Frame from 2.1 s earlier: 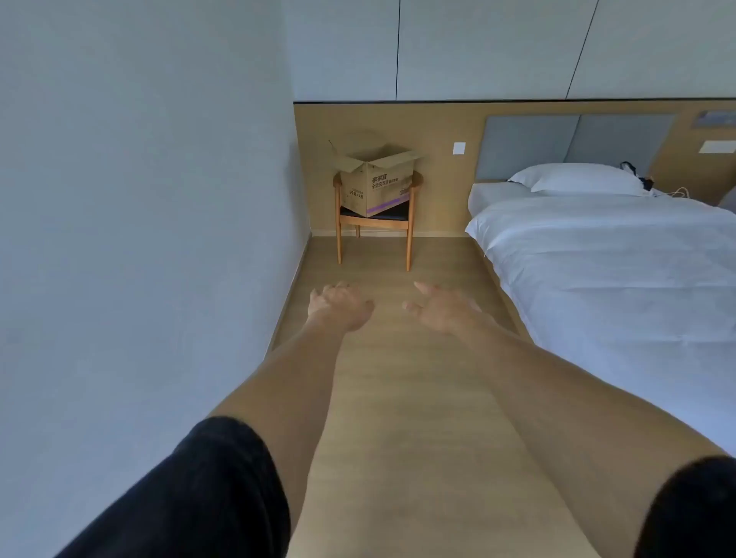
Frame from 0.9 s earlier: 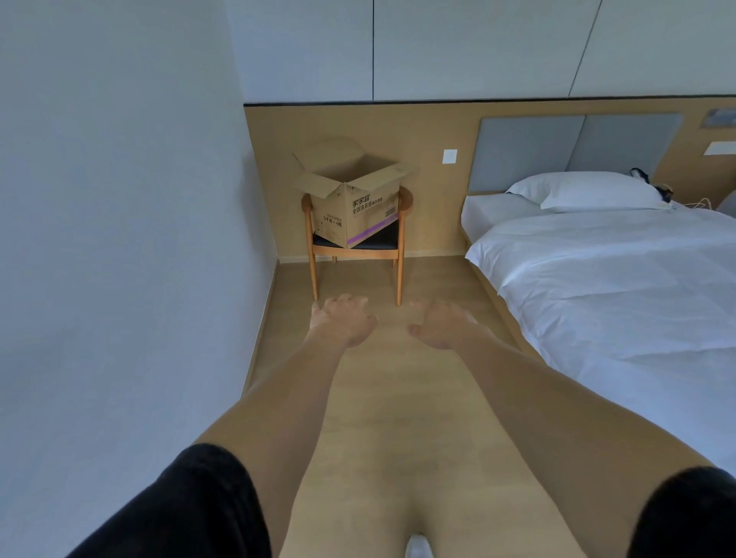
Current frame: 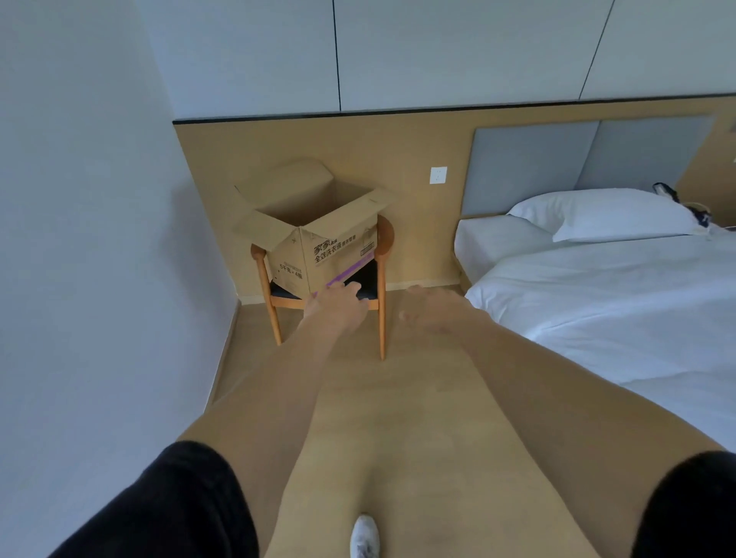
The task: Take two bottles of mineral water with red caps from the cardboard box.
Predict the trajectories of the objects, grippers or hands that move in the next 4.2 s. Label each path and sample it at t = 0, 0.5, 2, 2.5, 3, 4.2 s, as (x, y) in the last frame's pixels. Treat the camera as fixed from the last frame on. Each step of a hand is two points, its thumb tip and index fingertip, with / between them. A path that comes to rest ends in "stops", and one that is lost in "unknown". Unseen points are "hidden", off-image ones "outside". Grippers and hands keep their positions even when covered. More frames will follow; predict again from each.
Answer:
red-capped water bottle: hidden hidden (331, 206) (331, 206) (321, 222) (313, 210)
red-capped water bottle: hidden hidden (340, 203) (340, 203) (331, 220) (327, 210)
left hand: (361, 299)/(356, 289) (372, 227)/(368, 231) (327, 184)/(321, 186) (318, 210)/(310, 209) (320, 228)/(314, 229) (317, 220)/(308, 221)
right hand: (401, 314)/(411, 296) (394, 232)/(403, 221) (347, 179)/(345, 175) (335, 204)/(331, 202) (334, 223)/(325, 222) (331, 215)/(322, 214)

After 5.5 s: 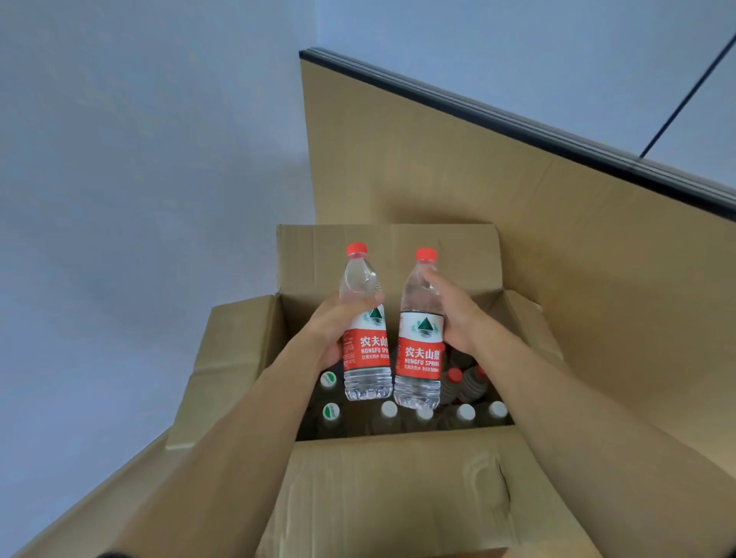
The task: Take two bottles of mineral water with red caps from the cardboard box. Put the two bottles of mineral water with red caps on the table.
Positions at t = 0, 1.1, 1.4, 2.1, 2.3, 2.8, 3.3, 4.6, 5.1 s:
red-capped water bottle: (363, 326) (269, 526) outside hidden hidden hidden hidden hidden hidden
red-capped water bottle: (421, 331) (328, 449) outside hidden hidden hidden hidden hidden hidden
left hand: (384, 302)/(371, 305) (249, 446)/(230, 458) outside unknown
right hand: (413, 271)/(409, 286) (259, 387)/(260, 412) outside unknown

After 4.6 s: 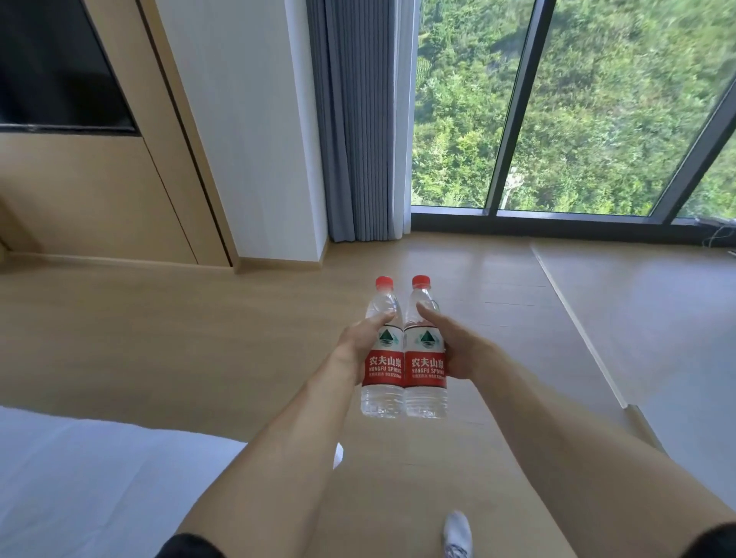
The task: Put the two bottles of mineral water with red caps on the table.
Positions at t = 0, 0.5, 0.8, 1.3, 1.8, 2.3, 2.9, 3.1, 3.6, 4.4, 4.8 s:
red-capped water bottle: (383, 349) (367, 266) (343, 252) (266, 229) (195, 215) (139, 205) (77, 202) (47, 201) outside outside outside
red-capped water bottle: (424, 349) (395, 258) (366, 244) (287, 219) (215, 208) (156, 198) (95, 195) (67, 193) (8, 188) outside outside
left hand: (398, 315)/(400, 325) (374, 238)/(375, 253) (346, 224)/(346, 240) (265, 205)/(273, 218) (193, 194)/(195, 208) (131, 184)/(130, 200) (68, 181)/(69, 198) (41, 183)/(39, 198) outside outside outside
right hand: (409, 308)/(398, 335) (380, 229)/(372, 256) (350, 218)/(348, 241) (267, 198)/(271, 219) (194, 190)/(200, 208) (132, 183)/(137, 201) (69, 180)/(75, 199) (38, 179)/(47, 197) outside outside outside

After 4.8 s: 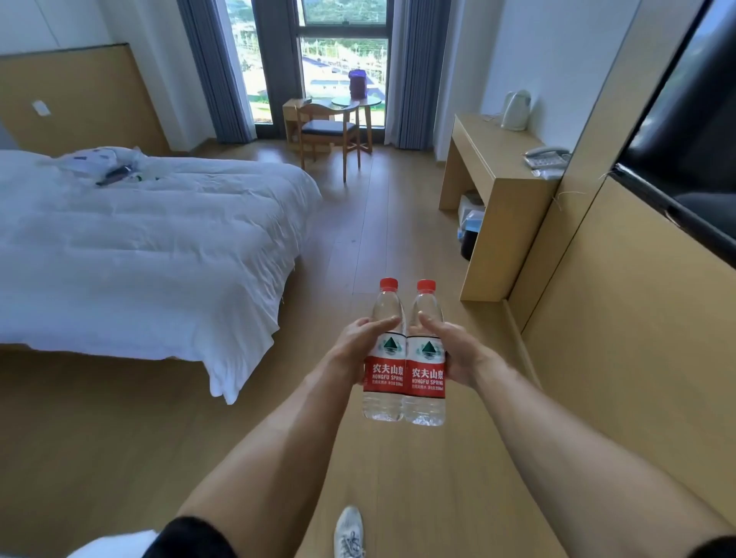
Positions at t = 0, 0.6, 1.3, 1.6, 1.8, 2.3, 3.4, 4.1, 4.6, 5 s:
red-capped water bottle: (385, 352) (368, 243) (382, 176) (384, 164) (384, 155) (390, 132) (424, 109) (461, 105) (493, 107) (510, 102)
red-capped water bottle: (425, 356) (397, 245) (403, 176) (402, 165) (401, 155) (404, 137) (435, 111) (469, 107) (499, 109) (515, 106)
left hand: (405, 321)/(390, 325) (381, 217)/(376, 230) (390, 156)/(384, 168) (391, 146)/(386, 158) (392, 139)/(388, 150) (397, 118)/(395, 128) (432, 99)/(430, 107) (469, 95)/(469, 102) (500, 98)/(502, 104) (515, 94)/(520, 101)
right hand: (414, 315)/(405, 333) (392, 214)/(386, 235) (397, 155)/(392, 172) (398, 145)/(393, 161) (397, 137)/(394, 152) (403, 120)/(399, 132) (434, 98)/(432, 108) (471, 93)/(475, 105) (502, 97)/(505, 107) (517, 97)/(520, 104)

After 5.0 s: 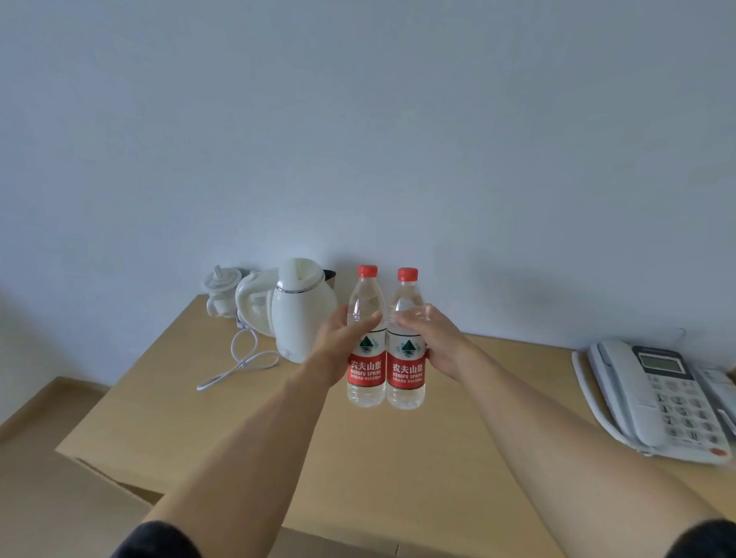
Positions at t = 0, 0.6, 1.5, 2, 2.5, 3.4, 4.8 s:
red-capped water bottle: (367, 338) (374, 316) (379, 309) (377, 294) stops
red-capped water bottle: (406, 341) (408, 313) (406, 316) (407, 314) (406, 313) (405, 288) (402, 290)
left hand: (384, 318)/(371, 310) (379, 322)/(372, 299) (389, 299)/(374, 280) (385, 282)/(370, 270) (389, 281)/(372, 264) (387, 276)/(371, 266) (387, 275)/(369, 265)
right hand: (388, 316)/(389, 318) (400, 318)/(414, 299) (397, 317)/(419, 297) (398, 316)/(421, 299) (401, 315)/(421, 299) (405, 292)/(419, 275) (398, 290)/(418, 275)

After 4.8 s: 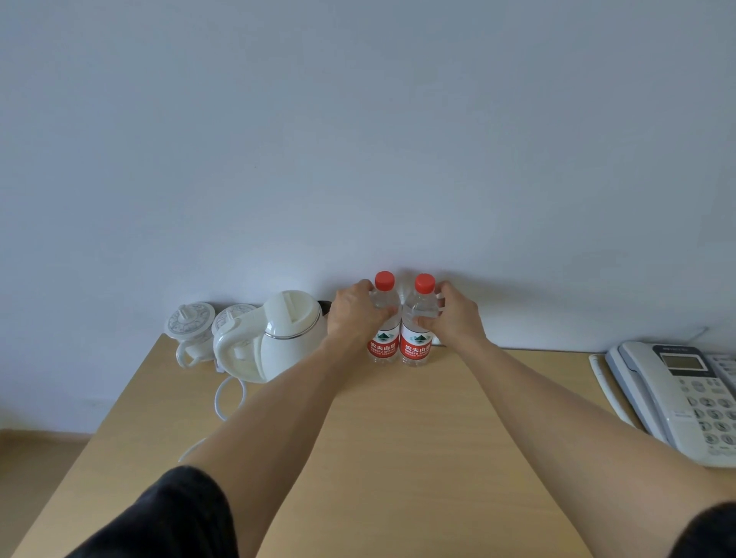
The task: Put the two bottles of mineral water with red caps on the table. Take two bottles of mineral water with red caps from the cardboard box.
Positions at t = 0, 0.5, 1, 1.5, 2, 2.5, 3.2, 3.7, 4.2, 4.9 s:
red-capped water bottle: (419, 321) (423, 339) (423, 339) (423, 339) hidden hidden hidden hidden hidden hidden
left hand: (396, 302)/(371, 288) (392, 268)/(375, 253) (497, 287)/(486, 266) outside/(722, 384) outside unknown
right hand: (410, 317)/(430, 297) (444, 301)/(450, 279) (536, 321)/(558, 302) outside unknown

